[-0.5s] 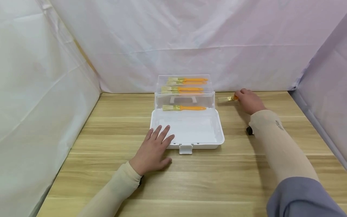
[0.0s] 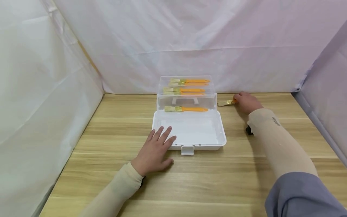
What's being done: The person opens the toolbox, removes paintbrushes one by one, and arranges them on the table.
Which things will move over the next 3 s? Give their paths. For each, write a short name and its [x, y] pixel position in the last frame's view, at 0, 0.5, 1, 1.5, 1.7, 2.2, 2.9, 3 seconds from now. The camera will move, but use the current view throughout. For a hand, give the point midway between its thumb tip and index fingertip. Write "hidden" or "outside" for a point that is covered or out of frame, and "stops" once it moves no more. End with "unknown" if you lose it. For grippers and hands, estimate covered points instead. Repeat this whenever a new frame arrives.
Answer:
right hand: [236, 102] [238, 103] [243, 98] [229, 94] [222, 95] [201, 104] [193, 109] [192, 109]

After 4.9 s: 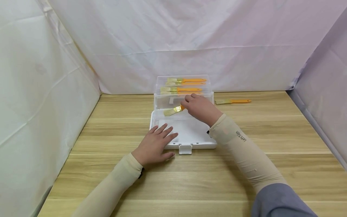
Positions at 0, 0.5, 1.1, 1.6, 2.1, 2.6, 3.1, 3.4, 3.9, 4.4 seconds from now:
orange-handled paintbrush: [184, 107] [185, 107] [186, 107] [187, 107] [190, 103] [203, 100] [221, 100] [232, 103] [237, 105] [235, 106]
right hand: [187, 107] [187, 107] [188, 106] [189, 106] [193, 102] [208, 98] [227, 98] [239, 101] [244, 103] [241, 107]

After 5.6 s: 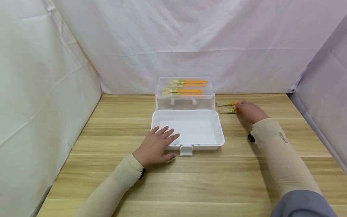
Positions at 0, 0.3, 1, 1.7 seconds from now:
orange-handled paintbrush: [237, 111] [237, 111] [229, 111] [229, 111]
right hand: [240, 110] [239, 110] [235, 98] [205, 88]

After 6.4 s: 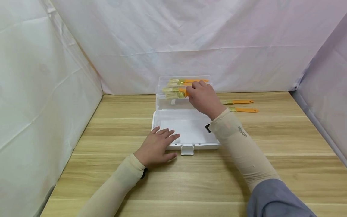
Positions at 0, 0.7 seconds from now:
right hand: [189, 94] [196, 97]

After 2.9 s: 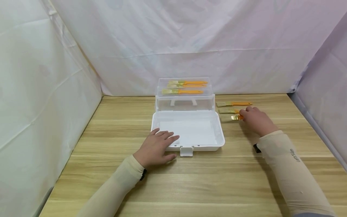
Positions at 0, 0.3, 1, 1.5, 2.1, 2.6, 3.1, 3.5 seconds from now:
right hand: [244, 119] [243, 119] [242, 119] [243, 118] [242, 108] [221, 95] [197, 95] unknown

